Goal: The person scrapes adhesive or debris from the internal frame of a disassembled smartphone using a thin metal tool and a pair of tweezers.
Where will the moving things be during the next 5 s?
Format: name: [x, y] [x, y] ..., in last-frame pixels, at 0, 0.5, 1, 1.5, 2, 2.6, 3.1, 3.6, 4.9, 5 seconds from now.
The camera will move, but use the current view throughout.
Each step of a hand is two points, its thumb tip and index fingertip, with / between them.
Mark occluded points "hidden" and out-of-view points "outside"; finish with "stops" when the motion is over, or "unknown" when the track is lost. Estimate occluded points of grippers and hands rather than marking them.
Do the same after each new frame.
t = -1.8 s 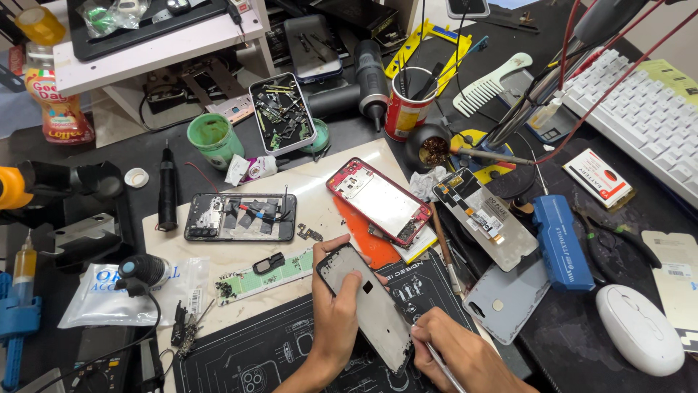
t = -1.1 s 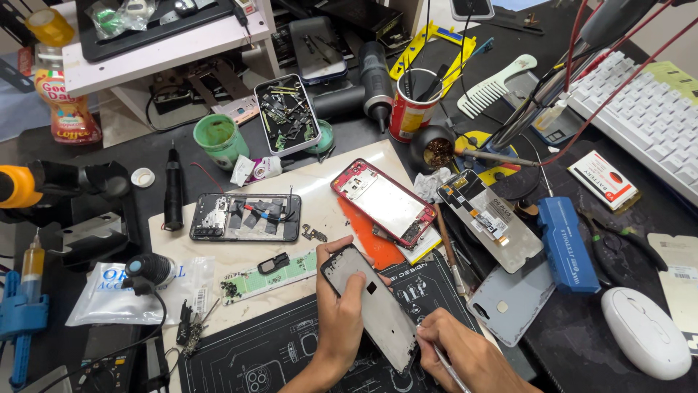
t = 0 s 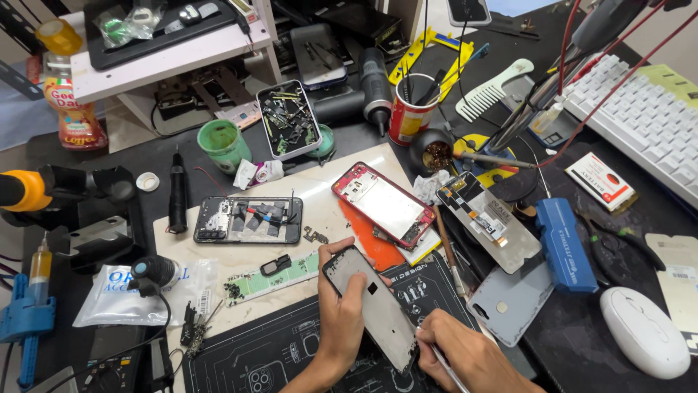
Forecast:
thin silver scraping tool: [447, 367] [444, 362] [444, 360] [441, 358] [465, 336] [458, 310] [441, 327] [430, 333] [457, 314] [465, 315]
left hand: [360, 274]/[356, 243] [361, 277]/[354, 245] [360, 274]/[354, 242] [359, 276]/[353, 243] [361, 277]/[355, 244] [370, 290]/[364, 250] [368, 293]/[361, 253] [367, 293]/[360, 251] [364, 284]/[358, 249] [364, 283]/[358, 248]
right hand: [422, 349]/[427, 334] [420, 349]/[425, 330] [421, 343]/[426, 328] [419, 344]/[420, 323] [425, 311]/[422, 293] [406, 305]/[410, 300] [410, 313]/[416, 300] [410, 323]/[413, 302] [425, 290]/[430, 285] [425, 281]/[432, 279]

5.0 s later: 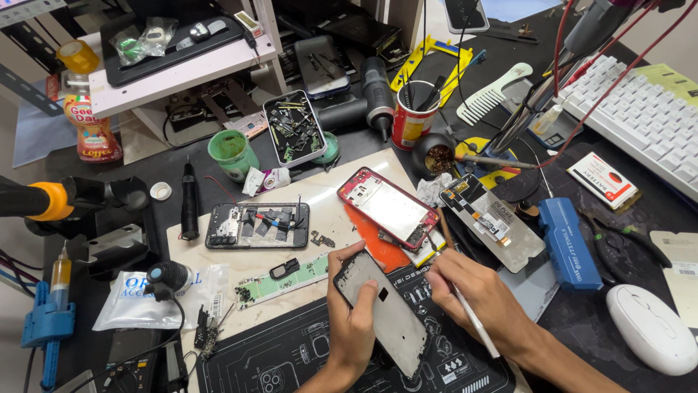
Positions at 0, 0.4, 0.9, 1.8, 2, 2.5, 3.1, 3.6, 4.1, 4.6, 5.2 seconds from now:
thin silver scraping tool: [469, 311] [454, 319] [455, 330] [437, 334] [435, 334] [433, 324] [448, 314] [447, 317] [451, 326] [487, 347] [446, 353]
left hand: [369, 282]/[362, 248] [370, 287]/[364, 250] [374, 292]/[367, 253] [375, 297]/[366, 255] [375, 297]/[368, 256] [373, 297]/[366, 256] [371, 288]/[365, 250] [371, 288]/[366, 252] [375, 290]/[367, 251] [368, 278]/[363, 245] [369, 277]/[365, 244]
right hand: [430, 279]/[436, 277] [406, 312]/[410, 296] [412, 310]/[412, 297] [415, 320]/[419, 302] [416, 326]/[415, 296] [414, 322]/[414, 295] [418, 312]/[428, 299] [402, 312]/[408, 295] [409, 307]/[413, 298] [448, 315]/[440, 302] [436, 353]/[442, 348]

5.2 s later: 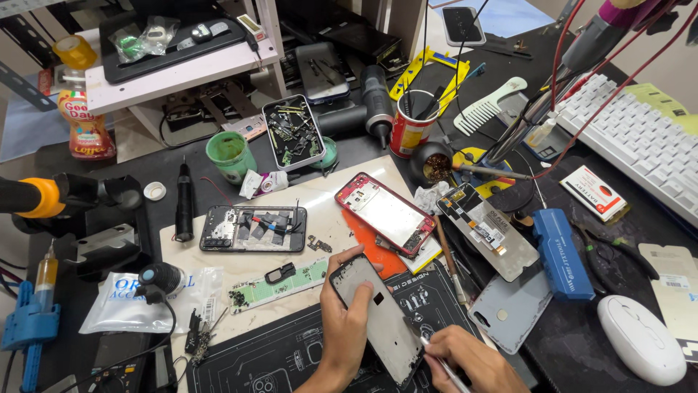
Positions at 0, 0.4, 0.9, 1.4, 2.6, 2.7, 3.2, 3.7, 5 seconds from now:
gray smartphone frame with black rim: [378, 318] [378, 317] [378, 314] [380, 318] [383, 319] [382, 319] [384, 317] [373, 310] [352, 292]
thin silver scraping tool: [442, 361] [442, 355] [430, 326] [427, 320] [433, 323] [432, 322] [427, 313] [445, 329] [430, 337]
left hand: [367, 284]/[364, 250] [367, 284]/[364, 251] [367, 282]/[364, 250] [369, 287]/[366, 254] [372, 286]/[368, 254] [372, 286]/[368, 253] [371, 286]/[368, 256] [361, 280]/[356, 248] [340, 263]/[330, 231]
right hand: [432, 362]/[438, 357] [420, 348]/[423, 329] [395, 305]/[399, 294] [393, 303]/[398, 288] [395, 300]/[400, 288] [396, 297]/[398, 284] [392, 295]/[395, 283] [419, 304]/[414, 286] [405, 323]/[411, 315]

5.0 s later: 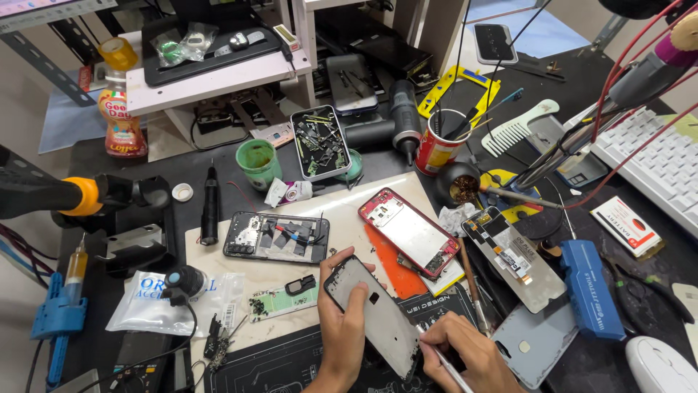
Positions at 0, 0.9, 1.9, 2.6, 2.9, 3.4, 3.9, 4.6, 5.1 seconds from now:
gray smartphone frame with black rim: [373, 316] [386, 314] [429, 317] [408, 352] [407, 348] [406, 350] [406, 351] [410, 363] [413, 371]
thin silver scraping tool: [450, 369] [449, 334] [508, 342] [478, 367] [481, 388] [462, 387] [464, 378] [461, 364] [468, 367]
left hand: [363, 285]/[354, 251] [380, 300]/[366, 247] [401, 325]/[434, 293] [406, 371]/[417, 351] [403, 370]/[416, 346] [405, 373]/[416, 346] [403, 376]/[413, 346] [411, 384]/[424, 368] outside/[431, 385]
right hand: [425, 352]/[431, 343] [432, 370]/[448, 362] [461, 326]/[490, 331] [465, 366]/[470, 351] [463, 376]/[465, 366] [446, 375]/[451, 369] [429, 355]/[434, 342] [419, 343]/[430, 332] [433, 354]/[438, 339]

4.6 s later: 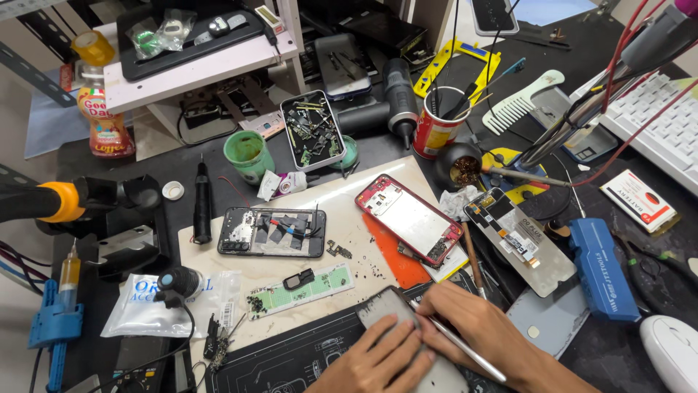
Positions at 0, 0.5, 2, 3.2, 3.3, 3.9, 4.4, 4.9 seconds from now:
gray smartphone frame with black rim: [411, 347] [414, 356] [407, 348] [413, 350] [409, 347] [400, 335] [394, 333] [384, 333]
left hand: [413, 368]/[425, 351] [413, 383]/[432, 368] [412, 374]/[422, 366] [403, 366]/[410, 354] [402, 362]/[410, 354] [393, 350]/[395, 340] [385, 340]/[376, 324] [425, 363]/[374, 313]
right hand: [420, 327]/[430, 315] [434, 337]/[438, 322] [434, 324]/[437, 313] [431, 325]/[436, 314] [432, 323]/[434, 312] [428, 321]/[437, 312] [426, 326]/[433, 315] [423, 328]/[433, 318]

